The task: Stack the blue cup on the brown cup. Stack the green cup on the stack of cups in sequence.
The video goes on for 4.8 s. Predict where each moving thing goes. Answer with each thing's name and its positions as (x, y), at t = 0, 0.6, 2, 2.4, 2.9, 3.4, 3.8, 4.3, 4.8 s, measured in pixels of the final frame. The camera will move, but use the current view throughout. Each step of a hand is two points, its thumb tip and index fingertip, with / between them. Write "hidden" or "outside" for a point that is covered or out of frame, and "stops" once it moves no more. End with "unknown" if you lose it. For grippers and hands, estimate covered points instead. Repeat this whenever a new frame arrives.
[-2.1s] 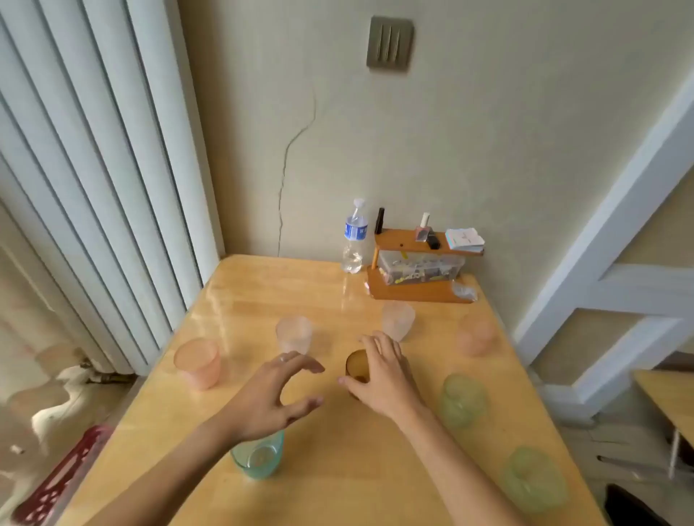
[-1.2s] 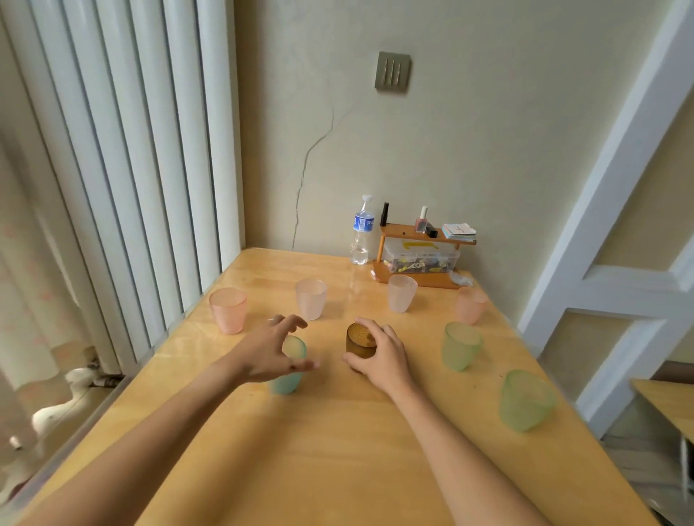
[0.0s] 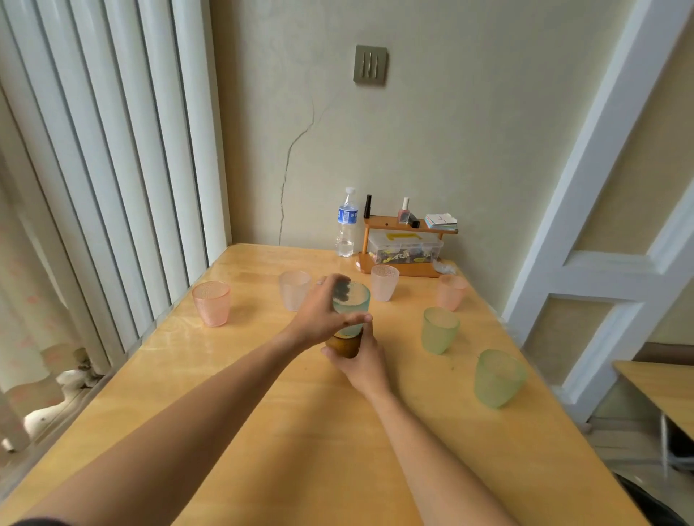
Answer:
blue cup: (350, 307) (346, 324) (340, 327) stops
green cup: (439, 330) (439, 330) (356, 278) (339, 307) stops
green cup: (498, 377) (498, 377) (498, 377) (498, 377) (498, 377) (471, 369) (362, 259) (341, 285) (349, 290)
left hand: (372, 319)/(347, 280) (362, 337)/(343, 298) (362, 340)/(337, 304) (355, 348)/(343, 313) (359, 326)/(346, 298) (361, 332)/(346, 300) (363, 333)/(347, 297) (359, 331)/(342, 293) (317, 350)/(322, 296)
right hand: (321, 347)/(353, 321) (327, 354)/(349, 324) (339, 284)/(347, 256) (320, 307)/(328, 279) (405, 315)/(420, 298) (450, 361)/(467, 337) (335, 271)/(353, 241) (318, 292)/(334, 258) (321, 329)/(353, 301)

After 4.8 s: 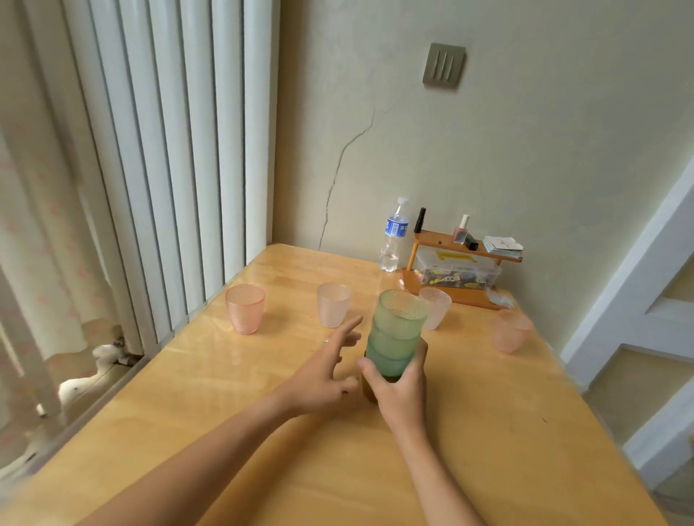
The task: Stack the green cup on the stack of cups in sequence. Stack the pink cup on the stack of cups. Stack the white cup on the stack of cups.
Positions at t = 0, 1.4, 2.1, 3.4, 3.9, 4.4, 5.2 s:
pink cup: (245, 308) (417, 295) (401, 294) (417, 305) stops
frosted white cup: (333, 305) (333, 305) (333, 305) (366, 237) (416, 277) (421, 280) (436, 272)
left hand: (350, 384)/(362, 320) (425, 311)/(412, 261) (409, 313)/(395, 266) (381, 231)/(350, 211) (434, 275)/(406, 242) (428, 288)/(405, 248) (425, 280)/(414, 256)
right hand: (359, 361)/(400, 332) (361, 362)/(398, 333) (380, 307)/(410, 285) (373, 305)/(414, 285) (373, 311)/(418, 284) (373, 335)/(416, 283) (423, 320)/(431, 314)

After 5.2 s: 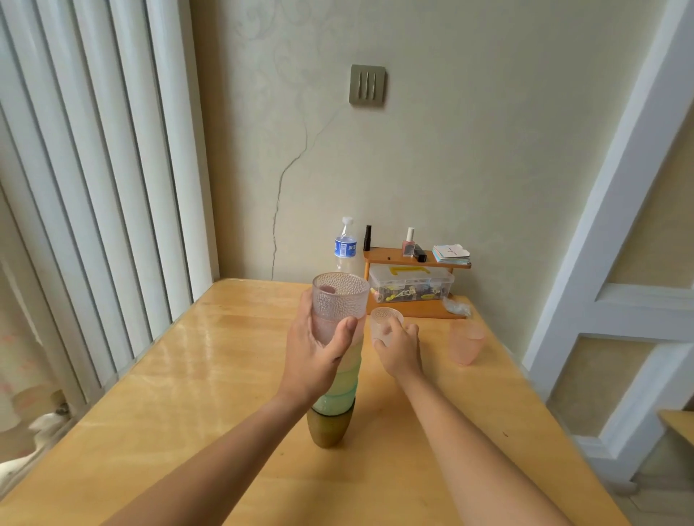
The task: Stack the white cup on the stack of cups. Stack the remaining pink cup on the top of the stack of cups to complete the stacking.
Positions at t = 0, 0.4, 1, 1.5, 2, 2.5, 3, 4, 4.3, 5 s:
frosted white cup: (385, 324) (382, 312) (338, 263) (341, 279) (336, 282) stops
pink cup: (465, 343) (465, 343) (465, 343) (465, 343) (472, 338) (451, 337) (403, 229) (331, 249) (336, 252) (339, 248)
left hand: (352, 311)/(340, 285) (345, 320)/(333, 295) (346, 318)/(332, 286) (363, 305)/(336, 266) (389, 286)/(368, 265) (385, 287)/(363, 261) (360, 303)/(337, 268) (356, 319)/(327, 269) (352, 324)/(326, 270) (347, 414)/(330, 340)
right hand: (378, 343)/(386, 335) (366, 320)/(388, 307) (320, 270)/(344, 231) (323, 287)/(346, 251) (456, 330)/(457, 323) (443, 341)/(443, 341) (395, 217)/(428, 203) (310, 249)/(341, 217) (311, 261)/(345, 225) (311, 356)/(343, 299)

